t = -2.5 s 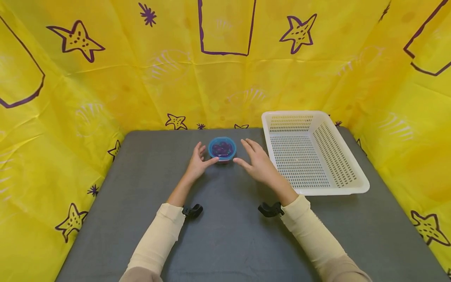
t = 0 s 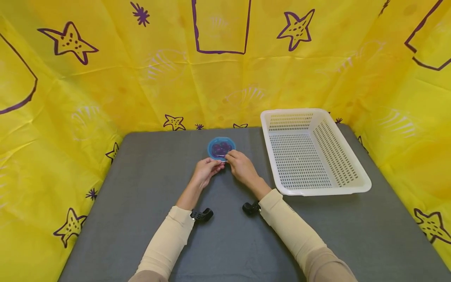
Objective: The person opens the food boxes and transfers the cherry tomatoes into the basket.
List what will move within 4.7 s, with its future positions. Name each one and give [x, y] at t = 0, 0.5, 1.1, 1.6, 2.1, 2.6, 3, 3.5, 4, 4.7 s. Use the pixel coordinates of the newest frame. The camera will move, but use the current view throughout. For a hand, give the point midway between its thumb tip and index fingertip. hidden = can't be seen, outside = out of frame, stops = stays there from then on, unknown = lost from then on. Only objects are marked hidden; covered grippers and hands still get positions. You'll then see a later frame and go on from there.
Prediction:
right hand: [223, 159] [225, 158] [222, 158] [220, 156] [218, 156] [218, 155] [217, 152] [218, 151] [217, 148] [220, 138]

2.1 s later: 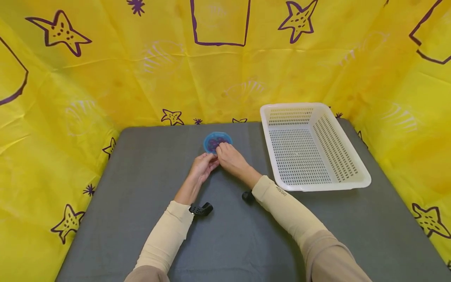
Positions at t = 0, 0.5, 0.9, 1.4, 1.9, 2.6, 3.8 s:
blue plastic lid: [218, 143] [218, 142] [216, 139] [215, 140] [215, 139] [217, 138] [241, 129]
right hand: [217, 152] [217, 151] [216, 148] [217, 147] [216, 143] [219, 134] [245, 120]

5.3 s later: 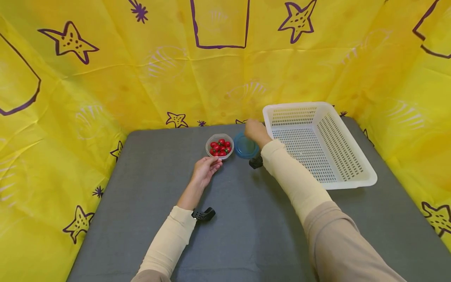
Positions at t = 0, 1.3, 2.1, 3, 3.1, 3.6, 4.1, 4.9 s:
blue plastic lid: [247, 146] [244, 154] stops
right hand: [246, 132] [242, 138] [223, 137] [212, 146] [212, 147] stops

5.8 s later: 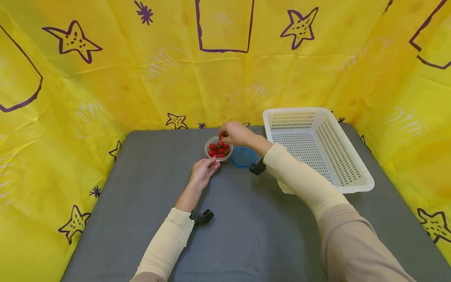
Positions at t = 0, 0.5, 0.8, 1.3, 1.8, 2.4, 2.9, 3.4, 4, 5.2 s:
red cherry tomato: [223, 136] [232, 128] [240, 123] [253, 119] [267, 116] [280, 119] [278, 126] [276, 132] stops
right hand: [217, 139] [227, 131] [236, 126] [249, 121] [264, 117] [277, 121] [276, 128] [274, 134] [279, 131] [256, 121]

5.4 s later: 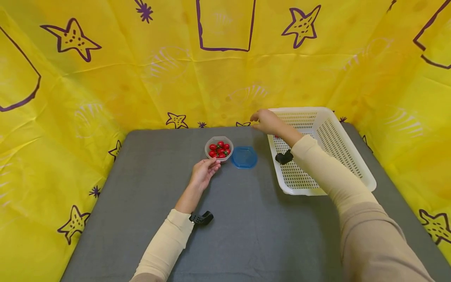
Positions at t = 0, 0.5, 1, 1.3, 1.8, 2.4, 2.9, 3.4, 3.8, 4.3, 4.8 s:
red cherry tomato: [221, 144] [221, 144] [221, 144] [221, 144] [221, 144] hidden hidden hidden [220, 145] [221, 138] [226, 129]
right hand: [249, 124] [235, 130] [224, 134] [218, 139] [216, 144] [215, 147] [215, 147] [215, 148] [215, 148] [215, 142] [221, 133]

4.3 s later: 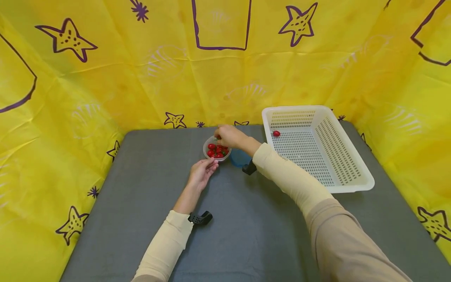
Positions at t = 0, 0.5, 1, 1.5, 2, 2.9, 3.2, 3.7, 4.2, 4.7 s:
red cherry tomato: [218, 138] [223, 129] [231, 115] [249, 102] [267, 104] [282, 120] [285, 127] [285, 132] stops
right hand: [213, 141] [219, 132] [227, 117] [244, 105] [262, 107] [279, 124] [282, 131] stops

